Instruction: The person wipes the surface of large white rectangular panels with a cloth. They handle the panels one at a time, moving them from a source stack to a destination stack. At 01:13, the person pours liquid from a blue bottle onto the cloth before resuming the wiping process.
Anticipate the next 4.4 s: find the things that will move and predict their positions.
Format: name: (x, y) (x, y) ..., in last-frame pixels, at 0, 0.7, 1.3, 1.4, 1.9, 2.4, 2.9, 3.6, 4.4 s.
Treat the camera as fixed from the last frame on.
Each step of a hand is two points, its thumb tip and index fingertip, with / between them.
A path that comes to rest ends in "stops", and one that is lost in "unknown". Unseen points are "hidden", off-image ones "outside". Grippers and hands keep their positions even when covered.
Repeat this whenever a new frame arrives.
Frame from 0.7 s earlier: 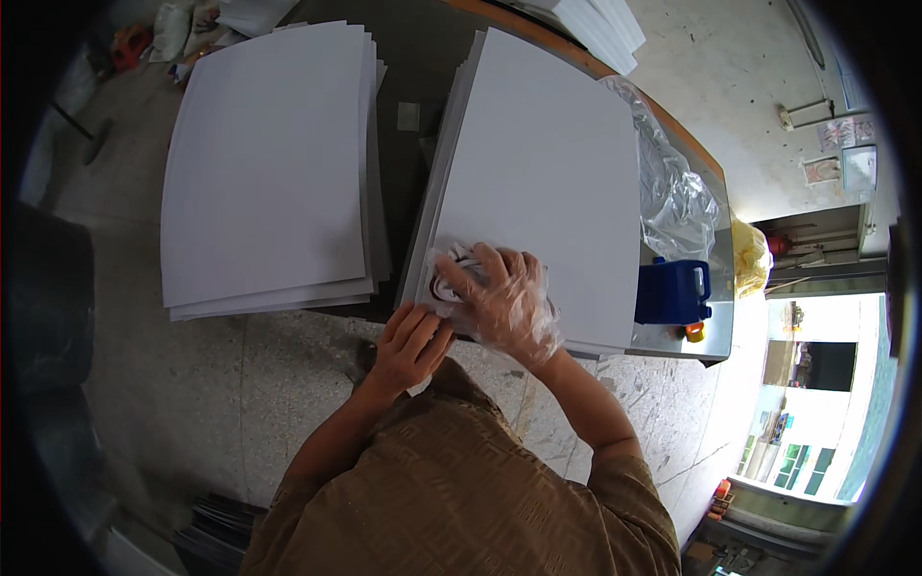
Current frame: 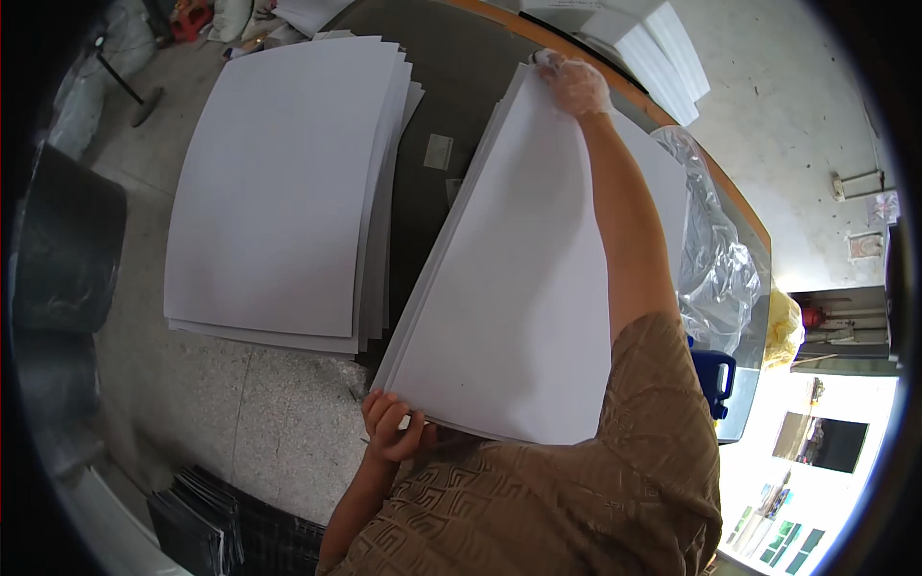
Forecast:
white wiping cloth with dark trim: (547, 62) (538, 253) (577, 290) (562, 405) (637, 132) (602, 409) (674, 159) (634, 404) (645, 390)
large white rectangular panel: (530, 252) (530, 252) (530, 252) (530, 252) (530, 252) (530, 252) (530, 252) (530, 252) (552, 248)
left hand: (430, 423)/(421, 418) (426, 408)/(418, 400) (417, 413)/(408, 405) (419, 410)/(409, 402) (411, 415)/(403, 407) (401, 413)/(393, 405) (407, 421)/(400, 405) (420, 407)/(409, 378) (456, 380)/(462, 356)
right hand: (540, 69)/(549, 56) (539, 268)/(538, 231) (573, 305)/(579, 268) (556, 409)/(564, 378) (632, 148)/(639, 133) (593, 412)/(604, 384) (665, 169)/(676, 156) (622, 404)/(643, 380) (636, 395)/(659, 373)

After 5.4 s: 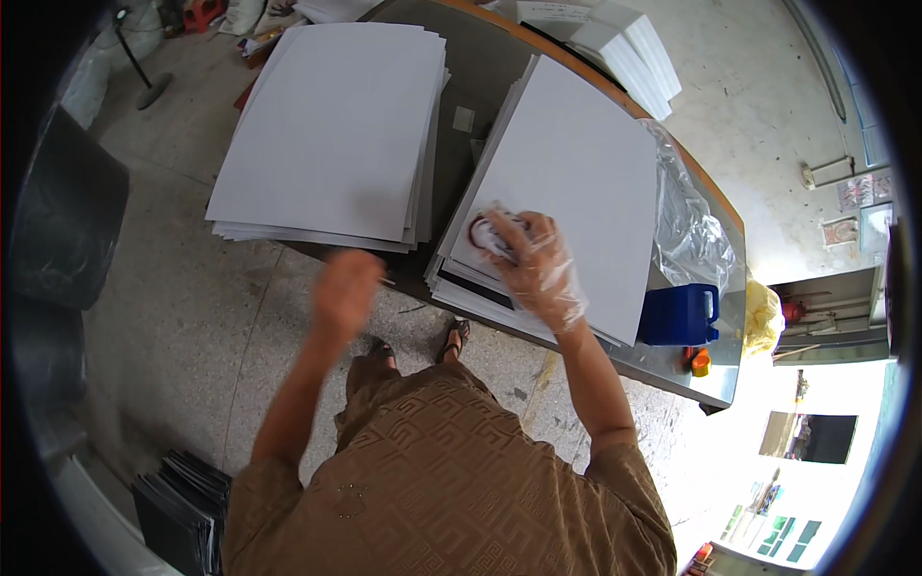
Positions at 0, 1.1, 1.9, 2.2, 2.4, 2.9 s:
white wiping cloth with dark trim: (491, 235) (546, 54) (540, 189) (587, 79) (586, 122) (591, 240)
left hand: (368, 272)/(369, 262) (481, 324)/(473, 306) (470, 310)/(469, 294) (468, 313)/(464, 303) (465, 309)/(464, 295) (467, 305)/(464, 285)
right hand: (488, 256)/(493, 210) (544, 58)/(549, 49) (544, 198)/(543, 170) (586, 87)/(594, 78) (586, 138)/(591, 124) (588, 255)/(593, 223)

